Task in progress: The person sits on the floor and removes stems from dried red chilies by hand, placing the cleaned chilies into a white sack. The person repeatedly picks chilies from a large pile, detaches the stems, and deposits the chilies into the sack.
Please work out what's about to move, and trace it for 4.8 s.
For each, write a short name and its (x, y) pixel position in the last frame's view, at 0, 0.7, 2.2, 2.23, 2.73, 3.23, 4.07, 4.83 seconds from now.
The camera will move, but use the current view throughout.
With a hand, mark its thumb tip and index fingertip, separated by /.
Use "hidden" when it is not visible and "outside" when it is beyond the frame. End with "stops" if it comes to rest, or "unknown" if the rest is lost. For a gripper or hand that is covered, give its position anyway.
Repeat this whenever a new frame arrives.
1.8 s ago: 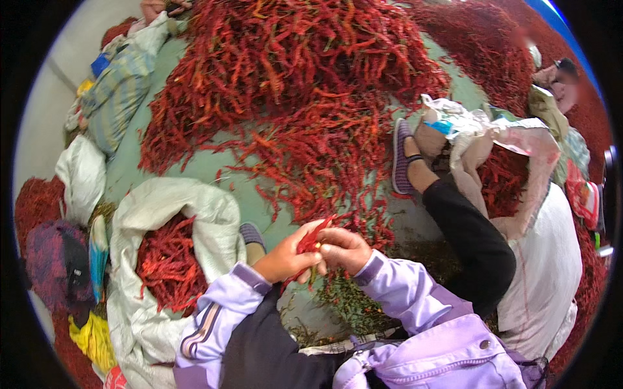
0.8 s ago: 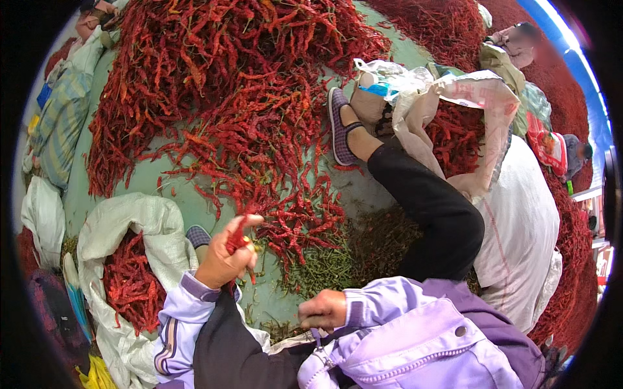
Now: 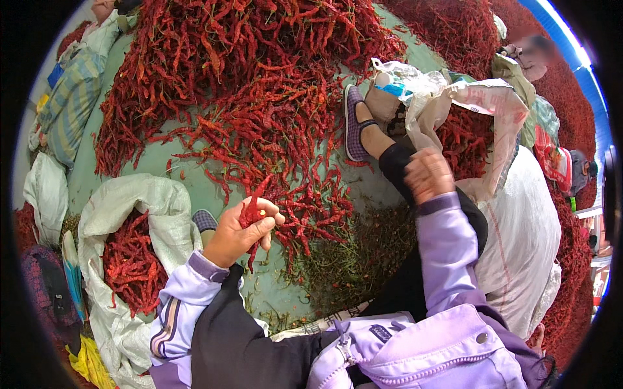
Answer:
bunch of dried red chilies: (252, 216) (264, 216) (234, 206) (241, 208) (280, 227) (249, 211) (268, 222) (253, 220)
left hand: (269, 220)/(273, 213) (280, 225)/(282, 215) (257, 210)/(258, 206) (260, 212)/(263, 205) (291, 243)/(293, 226) (269, 222)/(268, 215) (281, 238)/(280, 222) (270, 237)/(269, 229)
right hand: (420, 162)/(411, 160) (329, 228)/(331, 218) (320, 242)/(315, 237) (318, 237)/(313, 232) (297, 235)/(298, 231) (336, 259)/(336, 244) (280, 261)/(282, 256) (285, 256)/(285, 267)

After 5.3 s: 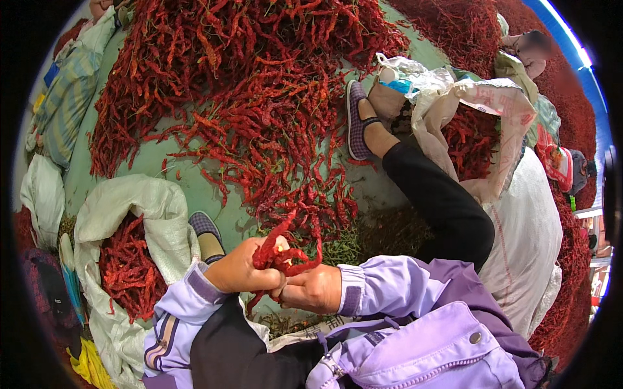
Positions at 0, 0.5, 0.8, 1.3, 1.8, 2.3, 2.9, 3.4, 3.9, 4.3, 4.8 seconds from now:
bunch of dried red chilies: (278, 255) (209, 220) (206, 217) (274, 201) (287, 226) (227, 204) (267, 191) (251, 224) (214, 211) (207, 205) (232, 196)
left hand: (281, 272)/(282, 263) (230, 223)/(232, 208) (229, 219)/(230, 208) (291, 216)/(290, 193) (286, 237)/(292, 217) (250, 209)/(245, 195) (286, 211)/(286, 194) (273, 236)/(272, 223) (232, 218)/(235, 204) (229, 210)/(229, 199) (260, 206)/(258, 194)
right hand: (287, 301)/(279, 293) (337, 256)/(331, 242) (323, 195)/(327, 186) (323, 174)/(322, 164) (321, 217)/(323, 221) (320, 230)/(311, 224) (299, 196)/(294, 178) (281, 233)/(276, 241) (324, 234)/(317, 218) (305, 199)/(295, 193) (361, 172)/(345, 163)

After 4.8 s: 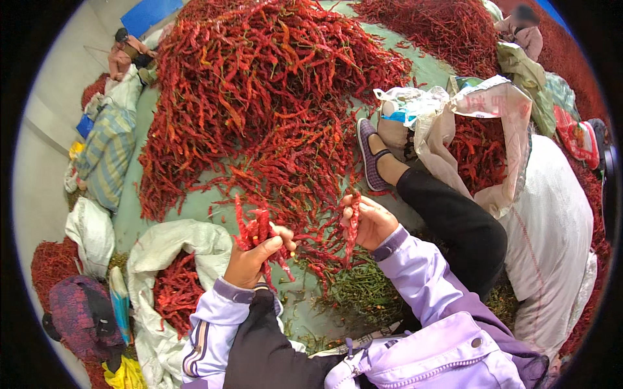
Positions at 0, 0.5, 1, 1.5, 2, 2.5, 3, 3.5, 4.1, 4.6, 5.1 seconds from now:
bunch of dried red chilies: (257, 233) (334, 263) (339, 277) (272, 246) (336, 226) (326, 218) (294, 234) (166, 276) hidden hidden hidden
dried red chili: (352, 226) (353, 262) (356, 261) (358, 259) hidden hidden hidden (443, 191) hidden hidden hidden
left hand: (278, 239)/(277, 231) (327, 266)/(335, 250) (332, 279)/(343, 261) (305, 255)/(299, 238) (348, 248)/(346, 223) (325, 245)/(325, 220) (308, 249)/(314, 237) (176, 272)/(165, 259) (204, 293)/(197, 283) (238, 269)/(234, 259) (294, 249)/(297, 242)
right hand: (363, 204)/(348, 199) (337, 270)/(328, 263) (353, 273)/(346, 263) (352, 222)/(342, 222) (358, 231)/(350, 224) (354, 229)/(352, 224) (358, 255)/(352, 230) (467, 168)/(463, 161) (441, 154)/(437, 143) (328, 245)/(326, 237) (307, 254)/(305, 254)

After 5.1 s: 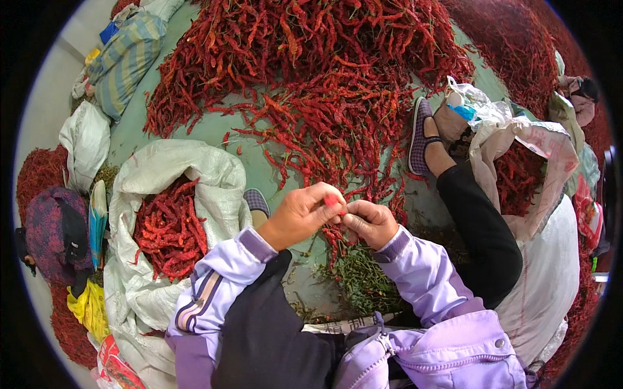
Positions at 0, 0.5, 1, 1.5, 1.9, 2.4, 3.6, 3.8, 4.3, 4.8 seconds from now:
bunch of dried red chilies: (332, 203) (263, 171) (291, 192) (321, 198) (315, 203) (261, 179) (345, 273) (351, 284) (238, 177) (278, 209)
dried red chili: hidden hidden hidden hidden hidden hidden (378, 233) (365, 229) hidden hidden
left hand: (340, 209)/(344, 202) (276, 179)/(280, 173) (307, 200)/(310, 195) (331, 202)/(335, 197) (324, 199)/(331, 206) (284, 177)/(289, 177) (362, 277)/(368, 274) (376, 288)/(375, 282) (268, 173)/(280, 160) (291, 206)/(291, 202)
right hand: (345, 218)/(341, 217) (362, 227)/(361, 214) (344, 213)/(344, 203) (332, 220)/(326, 222) (320, 267)/(317, 261) (329, 214)/(328, 201) (384, 239)/(380, 240) (371, 241)/(369, 243) (469, 180)/(462, 182) (335, 239)/(331, 229)

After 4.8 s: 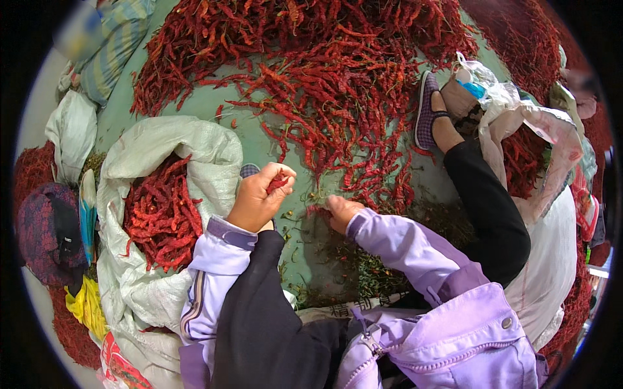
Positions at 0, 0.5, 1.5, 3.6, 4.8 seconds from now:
bunch of dried red chilies: (276, 184) (325, 194) (274, 163) (312, 180) (325, 191)
left hand: (291, 180)/(291, 176) (341, 203)/(339, 185) (300, 164)/(299, 157) (327, 188)/(326, 177) (344, 199)/(337, 188)
right hand: (335, 216)/(331, 204) (352, 191)/(349, 183) (338, 223)/(339, 208) (346, 180)/(344, 175) (353, 196)/(348, 196)

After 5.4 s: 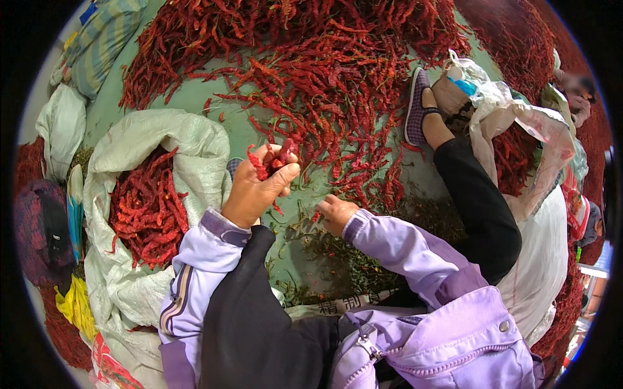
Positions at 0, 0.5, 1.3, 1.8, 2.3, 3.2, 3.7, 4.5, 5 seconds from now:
bunch of dried red chilies: (273, 163) (317, 170) (298, 167) (247, 157) (324, 179) (256, 149) (269, 158) (310, 177) (338, 224)
dried red chili: hidden hidden hidden hidden hidden hidden (352, 166) (347, 168) (361, 187)
left hand: (296, 167)/(291, 159) (331, 180)/(328, 168) (332, 182)/(325, 169) (275, 164)/(269, 149) (339, 197)/(334, 183) (277, 140)/(275, 142) (289, 153)/(285, 151) (325, 187)/(328, 178) (354, 233)/(358, 222)
right hand: (327, 219)/(318, 210) (330, 187)/(329, 177) (350, 189)/(345, 200) (351, 223)/(357, 208) (372, 203)/(372, 196) (361, 190)/(357, 177) (377, 176)/(378, 164) (371, 158)/(369, 154) (360, 182)/(354, 186)

